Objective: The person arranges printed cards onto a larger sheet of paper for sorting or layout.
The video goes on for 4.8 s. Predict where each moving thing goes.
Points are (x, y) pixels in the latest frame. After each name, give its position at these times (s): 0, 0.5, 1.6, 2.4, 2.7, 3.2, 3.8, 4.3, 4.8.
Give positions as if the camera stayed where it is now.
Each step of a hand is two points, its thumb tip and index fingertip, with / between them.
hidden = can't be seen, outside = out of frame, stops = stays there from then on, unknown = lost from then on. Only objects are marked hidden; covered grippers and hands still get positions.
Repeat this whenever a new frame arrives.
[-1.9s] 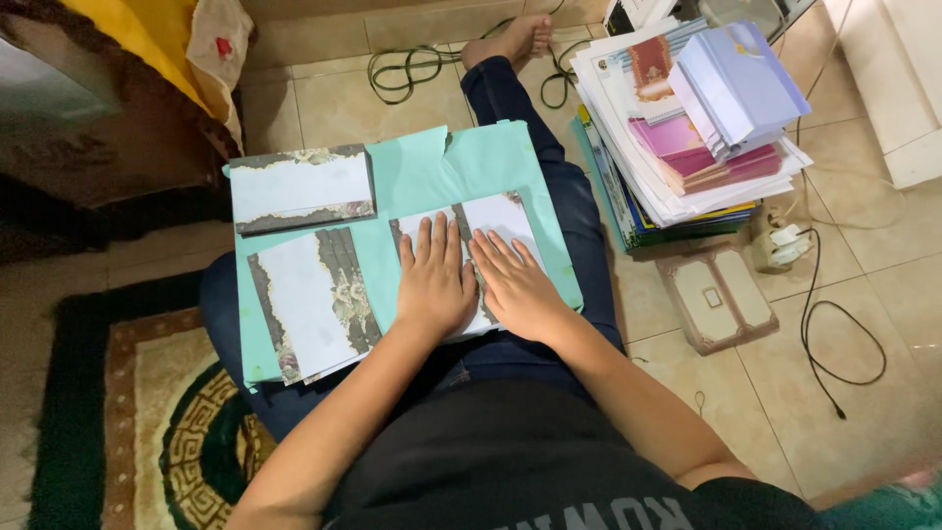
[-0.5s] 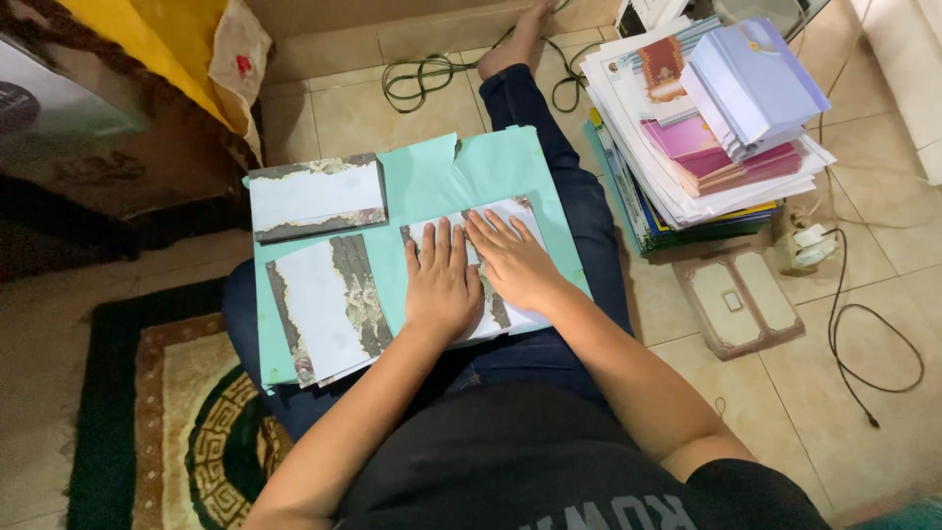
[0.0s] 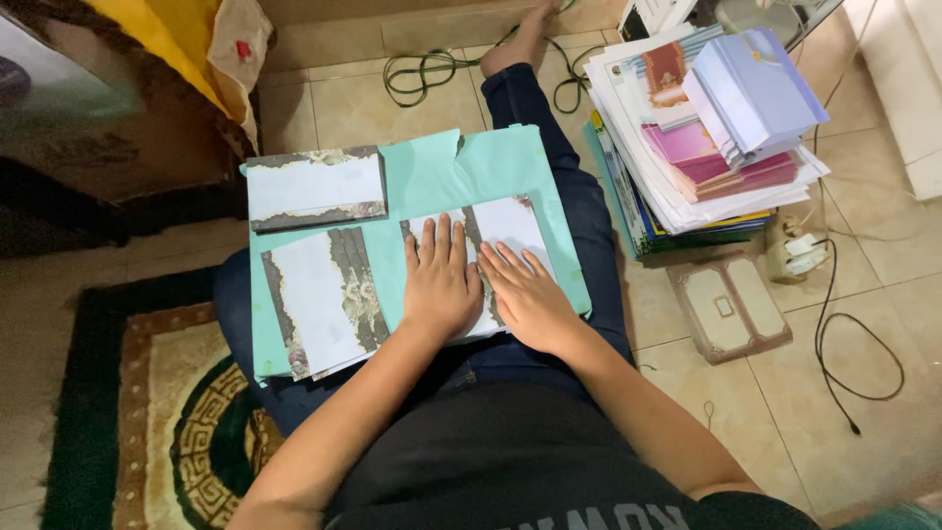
white invitation card with dark ornate border: (447, 277) (450, 275) (450, 275) (453, 268) (450, 263) (445, 270) (330, 292) stops
left hand: (474, 268)/(457, 227) (474, 267)/(460, 227) (492, 354)/(502, 296) (482, 342)/(504, 307) (480, 333)/(502, 304) (471, 335)/(495, 315) (385, 373)/(403, 331) (484, 349)/(472, 351) (492, 282)/(491, 249)
right hand: (499, 292)/(475, 254) (487, 255)/(466, 220) (503, 259)/(485, 228) (496, 244)/(485, 223) (493, 247)/(487, 219) (492, 248)/(484, 218) (494, 255)/(488, 224) (495, 259)/(488, 228) (500, 252)/(488, 225)

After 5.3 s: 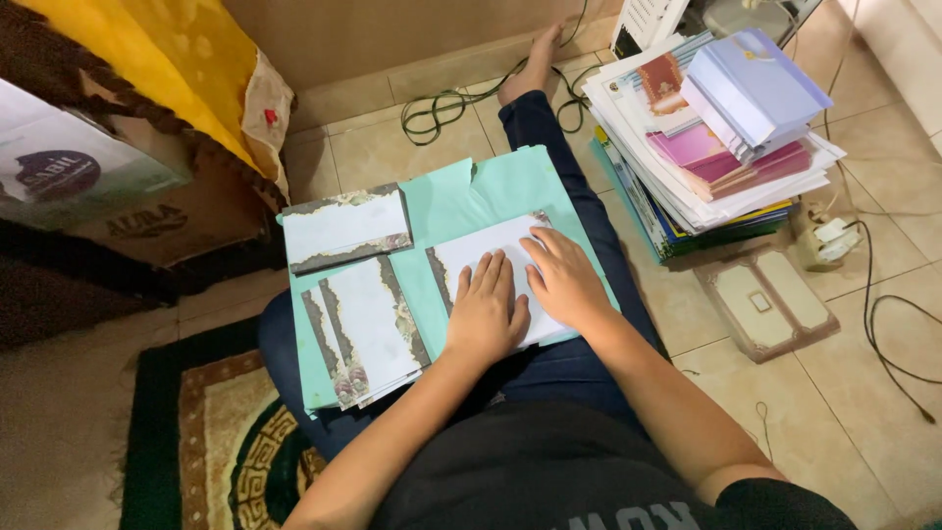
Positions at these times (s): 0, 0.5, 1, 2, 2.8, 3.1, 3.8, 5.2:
white invitation card with dark ornate border: (497, 258) (515, 277) (508, 281) (510, 281) (497, 281) (475, 284) (472, 293) (483, 300)
left hand: (525, 301)/(507, 262) (524, 298)/(508, 262) (497, 278)/(508, 261) (529, 290)/(507, 264) (528, 290)/(507, 259) (473, 290)/(443, 241) (494, 276)/(487, 238) (496, 268)/(483, 237)
right hand: (529, 267)/(521, 241) (561, 265)/(564, 253) (532, 283)/(517, 274) (561, 267)/(547, 265) (541, 286)/(528, 262) (511, 312)/(495, 282) (524, 305)/(499, 273) (510, 262)/(490, 231)

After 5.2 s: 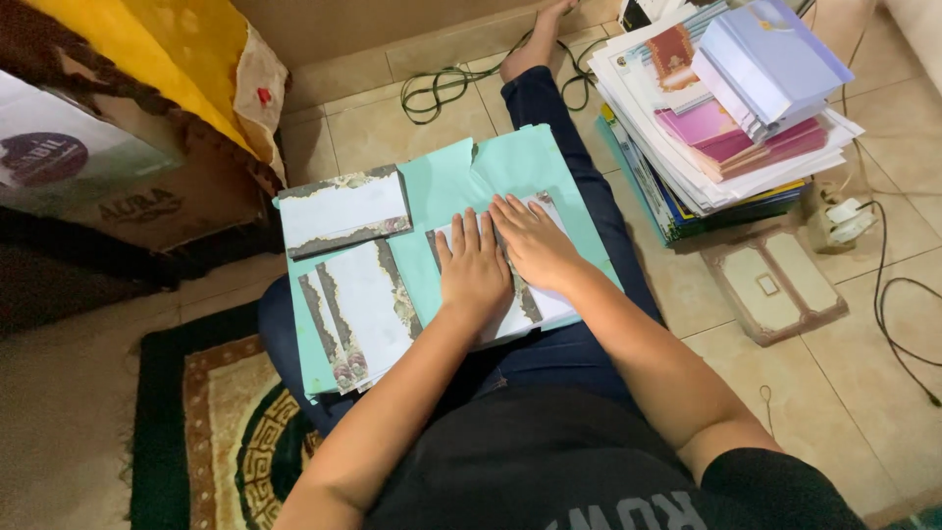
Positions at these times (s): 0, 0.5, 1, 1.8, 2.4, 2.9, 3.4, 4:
white invitation card with dark ornate border: (481, 283) (484, 278) (481, 278) (485, 284) (477, 273) (478, 275) (476, 267) (375, 283)
left hand: (497, 250)/(484, 218) (497, 248)/(486, 213) (495, 253)/(482, 216) (497, 247)/(486, 210) (511, 287)/(497, 245) (512, 283)/(494, 245) (534, 310)/(528, 264) (418, 353)/(457, 313)
right hand: (511, 243)/(491, 211) (521, 267)/(501, 232) (531, 285)/(503, 251) (535, 297)/(513, 262) (524, 264)/(499, 229) (506, 239)/(487, 207) (545, 280)/(528, 255) (537, 273)/(529, 256)

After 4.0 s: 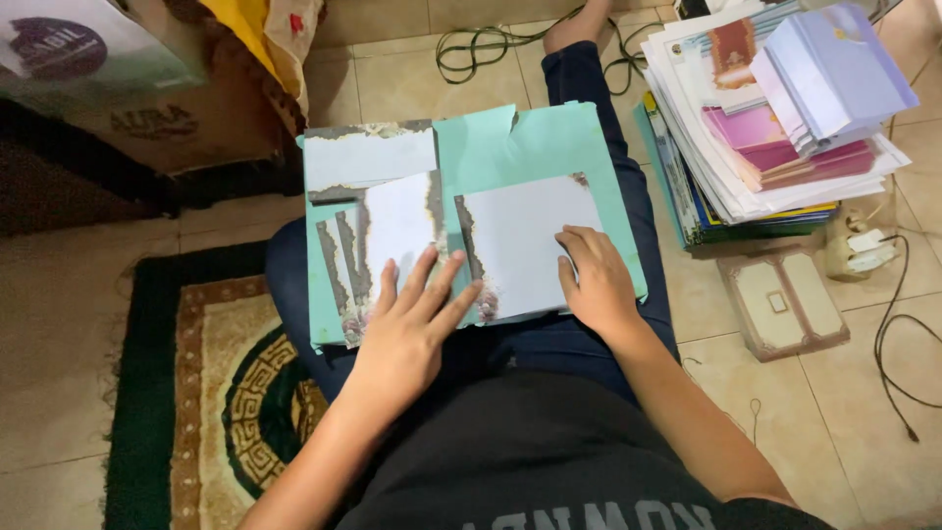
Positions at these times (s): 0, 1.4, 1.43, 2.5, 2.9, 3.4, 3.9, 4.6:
white invitation card with dark ornate border: (402, 240) (388, 266) stops
white invitation card with dark ornate border: (530, 246) (542, 238) (540, 238) (505, 247) stops
left hand: (437, 318)/(483, 284) (558, 254)/(549, 225) (555, 250)/(549, 224) (536, 242)/(539, 208) (533, 232)/(532, 190) (529, 224)/(522, 188) (528, 226)/(521, 187) (528, 232)/(518, 195)
right hand: (563, 256)/(557, 238) (589, 252)/(571, 226) (586, 258)/(562, 231) (559, 277)/(538, 235) (557, 278)/(539, 236) (549, 271)/(535, 231) (557, 265)/(536, 224) (556, 266)/(531, 229)

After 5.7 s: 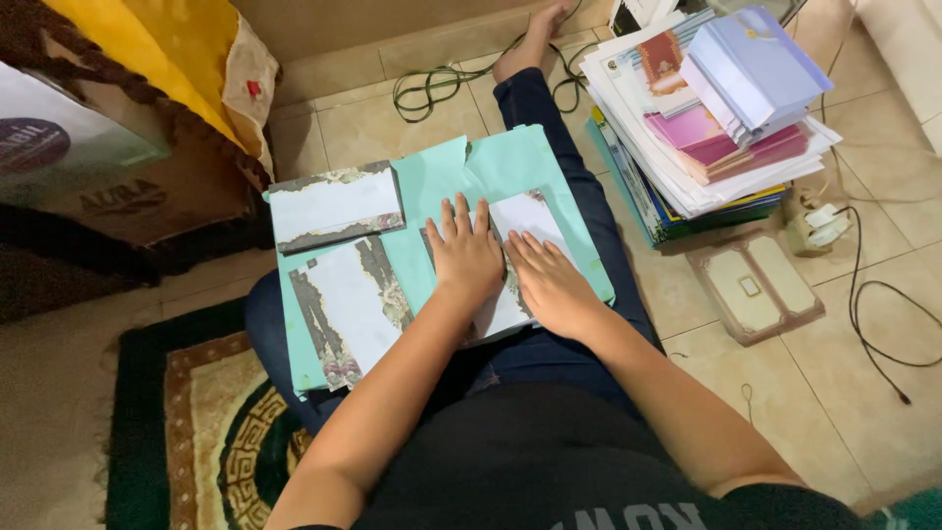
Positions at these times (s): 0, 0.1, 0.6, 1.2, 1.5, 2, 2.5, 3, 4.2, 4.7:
white invitation card with dark ornate border: (474, 280) (476, 280) (476, 277) (478, 274) (477, 279) (476, 278) (476, 273) (478, 272) (469, 278) (361, 298)
left hand: (490, 235)/(480, 203) (492, 241)/(481, 209) (495, 256)/(480, 220) (494, 246)/(480, 212) (495, 244)/(482, 210) (491, 247)/(478, 211) (498, 256)/(484, 220) (510, 284)/(495, 245) (520, 352)/(522, 285) (397, 349)/(426, 310)
right hand: (522, 279)/(504, 245) (525, 287)/(507, 251) (515, 264)/(495, 230) (512, 251)/(486, 217) (527, 290)/(507, 254) (520, 273)/(499, 237) (515, 262)/(496, 227) (515, 259)/(497, 225) (539, 265)/(530, 235) (538, 266)/(531, 235)

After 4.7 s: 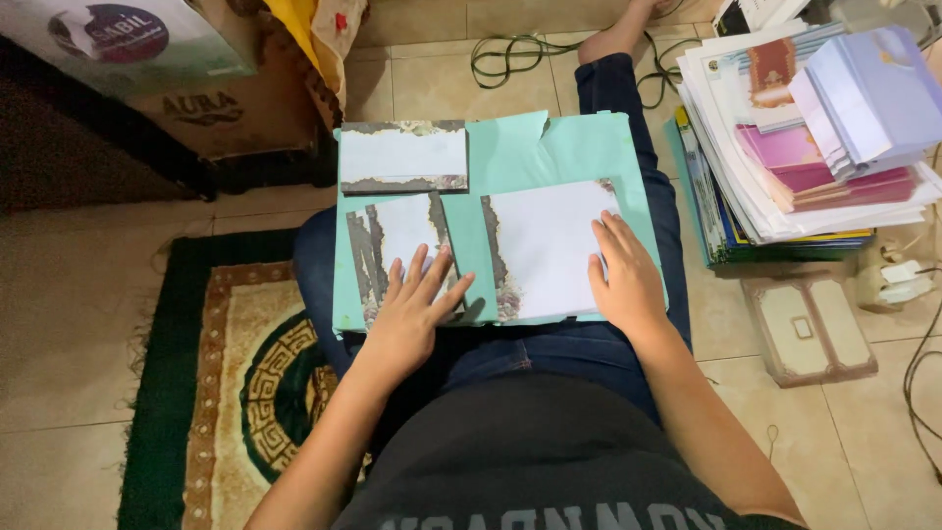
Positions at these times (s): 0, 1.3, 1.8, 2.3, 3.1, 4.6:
white invitation card with dark ornate border: (409, 252) (407, 271) stops
left hand: (436, 310)/(475, 277) (567, 268)/(574, 235) (578, 310)/(580, 237) (552, 331)/(579, 244) (561, 321)/(576, 242) (564, 261)/(560, 232)
right hand: (593, 257)/(594, 224) (593, 255)/(602, 214) (600, 248)/(603, 213) (592, 259)/(601, 212) (595, 242)/(604, 204) (619, 238)/(620, 212)

